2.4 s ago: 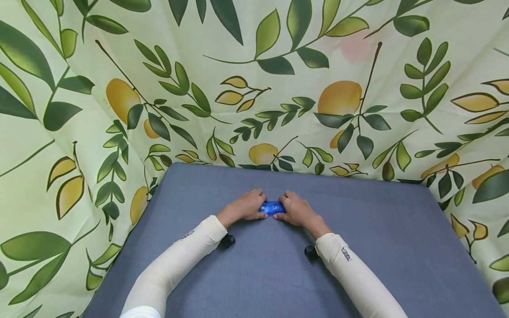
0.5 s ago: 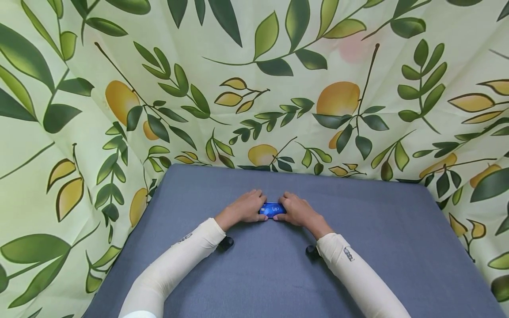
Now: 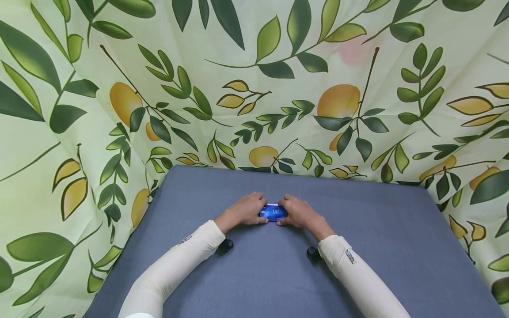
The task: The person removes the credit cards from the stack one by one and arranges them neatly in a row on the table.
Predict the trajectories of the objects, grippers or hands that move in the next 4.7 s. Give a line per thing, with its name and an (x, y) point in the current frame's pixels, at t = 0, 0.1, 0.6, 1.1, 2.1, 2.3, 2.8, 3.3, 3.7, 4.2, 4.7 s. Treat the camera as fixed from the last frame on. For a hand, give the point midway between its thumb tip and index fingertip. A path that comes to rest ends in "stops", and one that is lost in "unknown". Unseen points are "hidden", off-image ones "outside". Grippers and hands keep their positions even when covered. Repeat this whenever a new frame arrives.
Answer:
blue credit card: (273, 213) (273, 213) (273, 215) (272, 216) (271, 217) (270, 217) (268, 219) (268, 219) (267, 220) (265, 223) (263, 224)
left hand: (270, 214) (270, 214) (270, 216) (269, 217) (267, 218) (267, 219) (264, 221) (264, 222) (262, 223) (261, 225) (260, 226)
right hand: (280, 216) (280, 217) (280, 218) (280, 220) (278, 221) (278, 221) (276, 223) (276, 223) (275, 224) (273, 226) (272, 228)

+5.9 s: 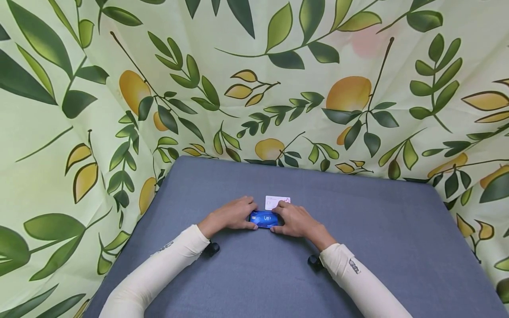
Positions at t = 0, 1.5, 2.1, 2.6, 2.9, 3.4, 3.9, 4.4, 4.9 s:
blue credit card: (264, 219) (257, 220) (256, 221) (254, 219) (252, 219) (249, 220) (246, 220) (243, 220) (241, 219)
right hand: (273, 223) (266, 224) (265, 224) (263, 224) (262, 224) (260, 224) (255, 224) (253, 223) (251, 223)

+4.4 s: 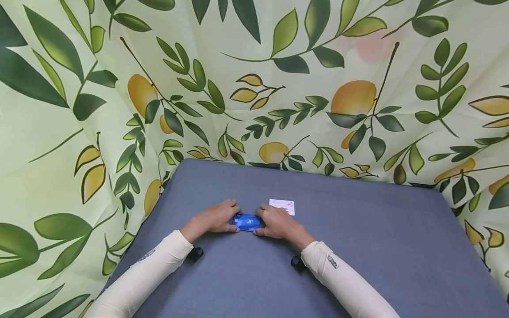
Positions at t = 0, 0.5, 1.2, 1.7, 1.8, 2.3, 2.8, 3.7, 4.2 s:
left hand: (242, 224) (240, 224) (239, 224) (238, 223) (238, 224) (238, 224) (238, 224) (251, 215) (262, 210)
right hand: (256, 226) (255, 226) (253, 225) (252, 226) (252, 226) (252, 226) (252, 226) (273, 218) (288, 213)

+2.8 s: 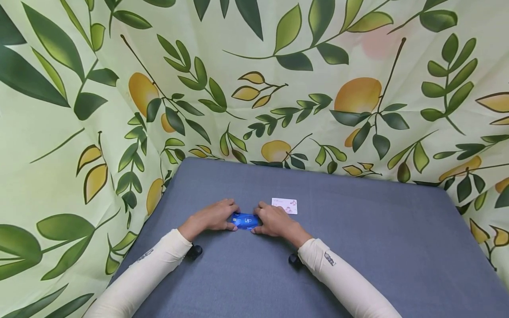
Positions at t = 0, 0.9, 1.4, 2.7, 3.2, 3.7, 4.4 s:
left hand: (240, 223) (253, 214) (264, 209) (282, 208) stops
right hand: (255, 225) (275, 217) (291, 212) stops

